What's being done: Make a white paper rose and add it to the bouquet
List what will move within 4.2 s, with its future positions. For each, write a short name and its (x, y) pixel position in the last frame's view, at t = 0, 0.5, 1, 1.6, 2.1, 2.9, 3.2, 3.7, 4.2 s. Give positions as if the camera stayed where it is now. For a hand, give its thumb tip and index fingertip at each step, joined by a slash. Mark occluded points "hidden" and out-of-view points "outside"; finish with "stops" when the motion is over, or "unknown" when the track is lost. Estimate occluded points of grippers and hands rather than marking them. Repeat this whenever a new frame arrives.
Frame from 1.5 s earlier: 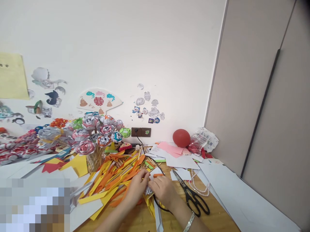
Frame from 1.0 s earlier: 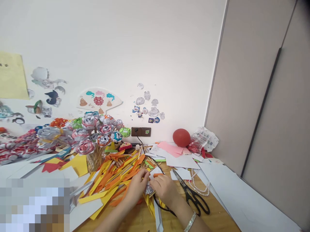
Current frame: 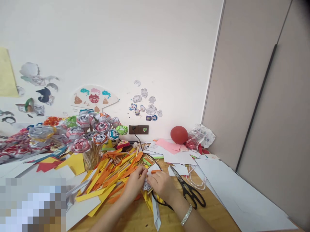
white paper rose on a stick: (147, 185) (147, 181) (149, 172) (148, 179) (148, 180) (147, 181) (147, 180) (147, 180) (146, 182)
left hand: (147, 169)/(146, 175) (147, 167)/(145, 172) (147, 166)/(142, 167) (148, 166)/(150, 166) (151, 171)/(150, 167) stops
right hand: (149, 180)/(150, 181) (152, 175)/(150, 173) (156, 171)/(153, 170) (151, 172)/(150, 176) (152, 175)/(150, 177) (152, 177)/(149, 176) (151, 176)/(149, 176) (151, 176)/(150, 178) (150, 177)/(148, 179)

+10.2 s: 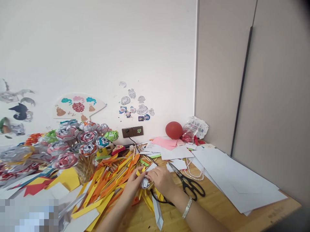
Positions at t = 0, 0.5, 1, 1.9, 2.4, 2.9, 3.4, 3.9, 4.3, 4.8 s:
white paper rose on a stick: (145, 182) (146, 182) (144, 180) (142, 172) (148, 171) (145, 178) (143, 177) (144, 178) stops
left hand: (148, 171)/(146, 168) (148, 170)/(145, 169) (145, 169)/(144, 167) (141, 167)/(141, 161) (138, 166)/(141, 170) (144, 169)/(144, 171) (143, 169)/(143, 172) (146, 171)/(145, 173) stops
right hand: (148, 176)/(150, 178) (148, 176)/(149, 178) (149, 174)/(148, 173) (148, 174)/(149, 173) (157, 168)/(152, 169) (149, 173)/(146, 172) (152, 172)/(149, 168) (146, 177)/(146, 177) (149, 174)/(148, 176) (149, 178)/(150, 180)

